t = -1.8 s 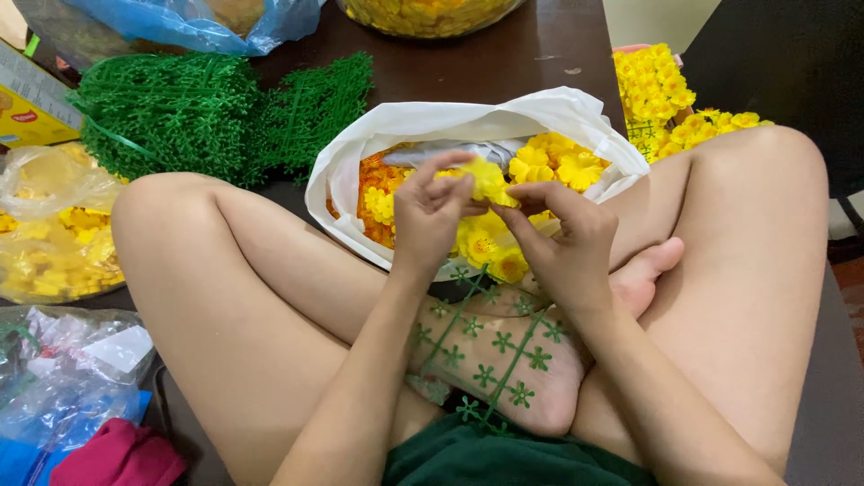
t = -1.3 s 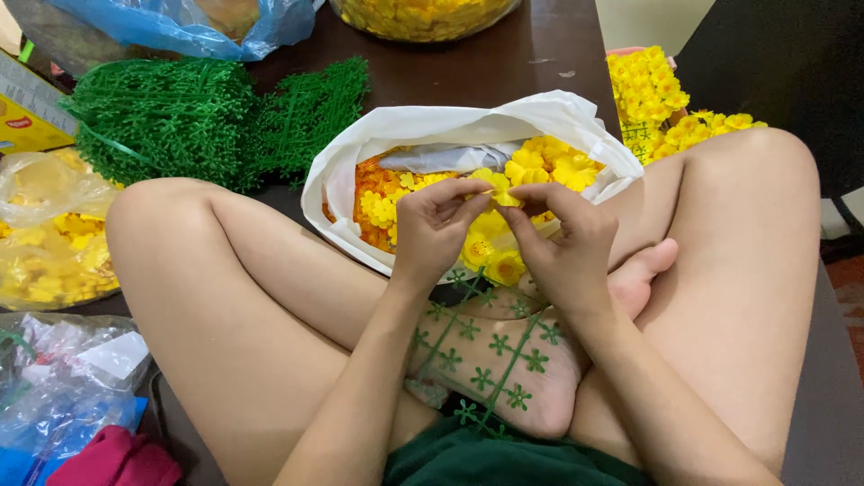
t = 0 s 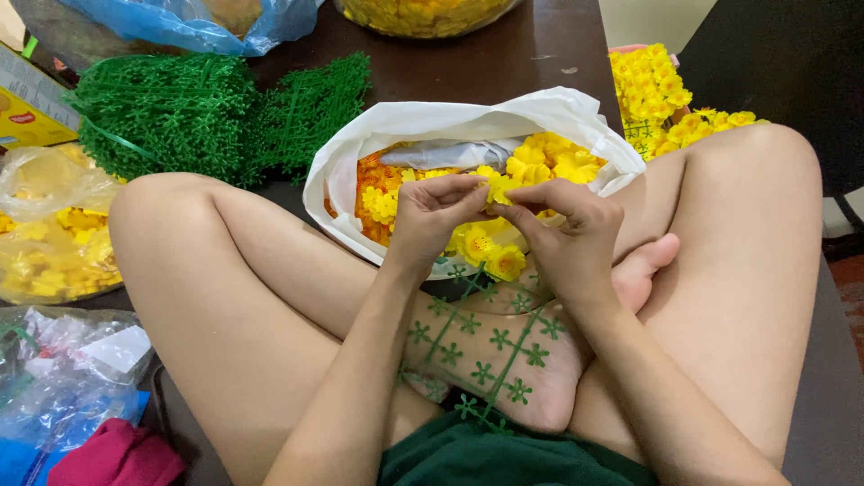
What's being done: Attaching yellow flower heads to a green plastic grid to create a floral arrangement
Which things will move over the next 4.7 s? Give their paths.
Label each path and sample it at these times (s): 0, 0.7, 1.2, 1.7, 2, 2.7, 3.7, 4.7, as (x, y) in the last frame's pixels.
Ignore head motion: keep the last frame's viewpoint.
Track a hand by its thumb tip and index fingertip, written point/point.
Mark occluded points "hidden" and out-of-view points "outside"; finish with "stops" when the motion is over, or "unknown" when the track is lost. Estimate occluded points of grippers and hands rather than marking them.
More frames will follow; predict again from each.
yellow flower head: (495, 188) (502, 185) (502, 191) (506, 194) (506, 193) (514, 193) (498, 187) (508, 195)
right hand: (500, 203)/(508, 191) (492, 204)/(512, 195) (490, 209)/(512, 194) (494, 205)/(518, 198) (493, 210)/(519, 201) (495, 198)/(508, 183) (529, 179)/(519, 188) (503, 185)/(505, 176)

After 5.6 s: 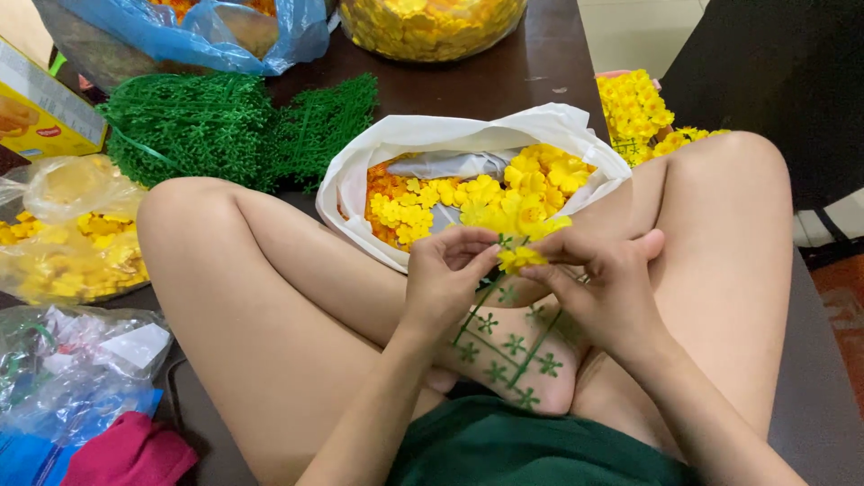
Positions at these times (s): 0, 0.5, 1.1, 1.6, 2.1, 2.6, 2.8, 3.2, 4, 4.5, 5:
green plastic grid with flowers: (510, 328) (516, 324) (514, 329) (519, 340) (522, 344) (520, 342) stops
yellow flower head: (520, 258) (519, 255) (514, 258) (515, 269) (511, 272) (506, 269) stops
yellow flower head: hidden hidden hidden hidden hidden hidden hidden hidden hidden (396, 194) (449, 173)
left hand: (502, 248)/(497, 233) (503, 242)/(509, 233) (502, 247)/(512, 235) (505, 258)/(516, 247) (504, 264)/(509, 253) (417, 223)/(426, 214) (369, 212)/(367, 200) (368, 201)/(371, 206) (380, 192)/(379, 195) (400, 196)/(397, 200) (457, 181)/(457, 152)
right hand: (530, 269)/(534, 255) (534, 252)/(534, 252) (523, 252)/(525, 256) (526, 261)/(527, 264) (520, 268)/(526, 271) (499, 278)/(497, 246) (437, 230)/(433, 223) (415, 250)/(413, 246) (452, 208)/(464, 218) (480, 205)/(481, 187) (488, 198)/(482, 175)

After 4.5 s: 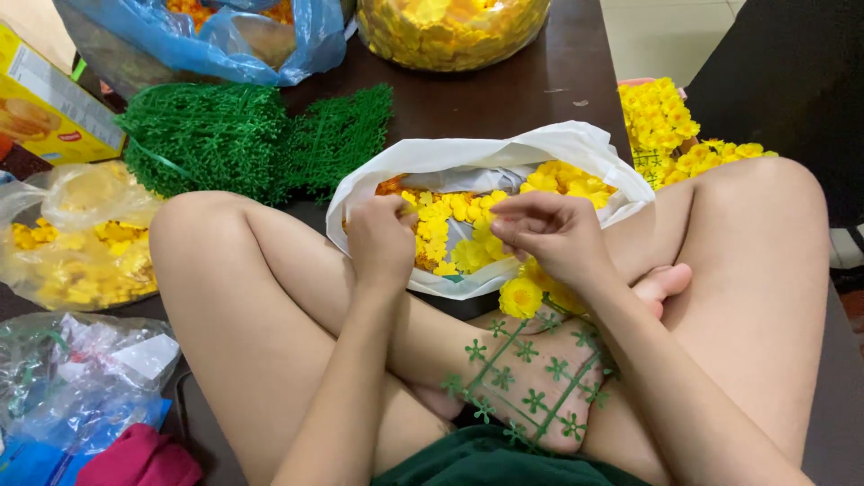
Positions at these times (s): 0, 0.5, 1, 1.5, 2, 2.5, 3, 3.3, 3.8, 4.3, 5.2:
yellow flower head: (408, 212) (462, 199) (466, 220) (485, 210) (493, 210) (541, 206) (534, 206) (485, 214) (483, 227) (492, 226) (492, 219)
left hand: (412, 214)/(408, 219) (470, 207)/(470, 178) (472, 209)/(474, 203) (474, 208)/(476, 203) (487, 209)/(492, 210) (435, 225)/(436, 222) (465, 230)/(464, 221) (477, 211)/(473, 205) (486, 215)/(482, 207) (492, 216)/(494, 210) (486, 216)/(485, 206)
right hand: (493, 231)/(495, 212) (502, 225)/(496, 200) (502, 223)/(505, 207) (487, 228)/(493, 214) (482, 225)/(491, 215) (535, 202)/(548, 181) (527, 212)/(538, 186) (482, 240)/(488, 214) (484, 237)/(486, 223) (487, 232)/(497, 223) (489, 229)/(491, 227)

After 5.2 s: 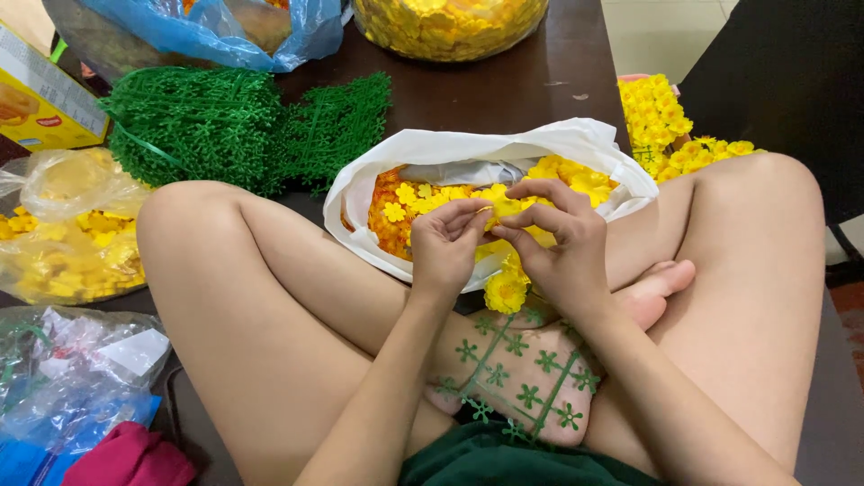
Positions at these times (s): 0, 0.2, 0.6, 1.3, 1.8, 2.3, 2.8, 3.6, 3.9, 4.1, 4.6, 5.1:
yellow flower head: (499, 213) (497, 214) (503, 213) (527, 206) (569, 190) (533, 195) (544, 195) (495, 215) (494, 218) (498, 208) stops
left hand: (491, 210)/(490, 200) (491, 212)/(495, 200) (496, 218)/(506, 205) (469, 214)/(468, 197) (477, 259)/(470, 234) (503, 226)/(501, 229) (480, 222)/(498, 194) (473, 209)/(463, 195) (484, 206)/(475, 195) (489, 200)/(485, 195) (492, 199)/(490, 195) (494, 201)/(494, 199)
right hand: (498, 223)/(500, 220) (498, 221)/(500, 221) (506, 221)/(513, 218) (512, 206)/(525, 190) (551, 187)/(570, 174) (509, 218)/(533, 180) (520, 218)/(547, 188) (494, 232)/(500, 207) (497, 228)/(498, 207) (501, 226)/(500, 207) (500, 227)/(501, 211) (502, 229)/(508, 215)

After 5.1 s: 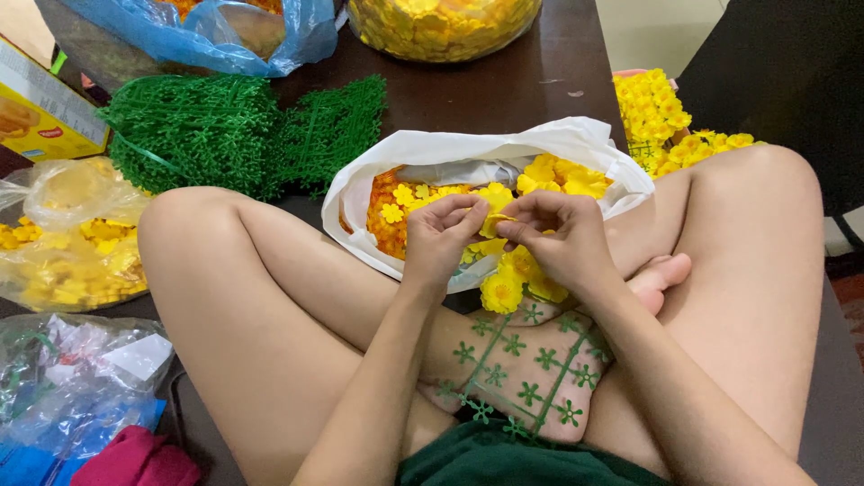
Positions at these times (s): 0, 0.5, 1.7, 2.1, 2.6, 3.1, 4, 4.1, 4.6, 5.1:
green plastic grid with flowers: (522, 360) (522, 360) (542, 343) (539, 340) (540, 339) (536, 344) (539, 340) (535, 342) (537, 332) (537, 412)
yellow flower head: (501, 293) (501, 293) (497, 263) (495, 282) (501, 279) (505, 287) (507, 288) (506, 288) (485, 265) (524, 325)
yellow flower head: (495, 213) (498, 211) (575, 264) (544, 291) (544, 293) (545, 295) (545, 297) (543, 294) (527, 272) (542, 367)
left hand: (488, 202)/(488, 199) (495, 208)/(495, 205) (527, 277)/(506, 269) (543, 292)/(533, 292) (536, 297)/(528, 282) (541, 299)/(528, 287) (549, 299)/(539, 293) (540, 302)/(532, 292) (506, 282)/(500, 265) (568, 339)/(536, 308)
right hand: (497, 228)/(502, 215) (500, 223)/(507, 215) (574, 282)/(583, 256) (553, 307)/(561, 293) (547, 309)/(558, 292) (547, 307)/(561, 295) (555, 305)/(566, 302) (551, 300)/(567, 293) (583, 281)/(593, 260) (646, 298)/(624, 300)

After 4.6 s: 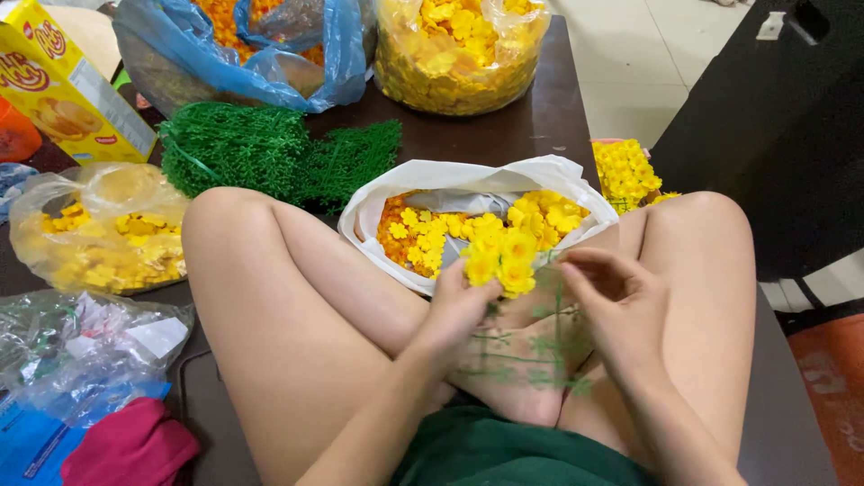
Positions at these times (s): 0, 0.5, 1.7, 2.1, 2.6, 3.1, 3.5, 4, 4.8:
green plastic grid with flowers: (522, 328) (520, 390) (505, 386) stops
yellow flower head: (481, 269) (512, 315) (512, 323) stops
yellow flower head: (516, 277) (526, 353) stops
small yellow flower petal piece: hidden hidden hidden hidden (437, 210) (454, 218) (447, 218) (465, 214) (477, 214)
left hand: (498, 277)/(493, 266) (547, 313)/(522, 296) (462, 292)/(444, 303) (418, 221)/(415, 216) (443, 203)/(434, 208) (461, 213)/(453, 212) (431, 203)/(430, 203) (448, 210)/(447, 199) (469, 209)/(471, 206)
right hand: (559, 267)/(567, 250) (609, 285)/(591, 282) (429, 264)/(436, 261) (481, 229)/(479, 226) (480, 226)/(480, 219) (470, 226)/(473, 218) (464, 231)/(467, 222) (472, 223)/(475, 206) (480, 225)/(486, 217)

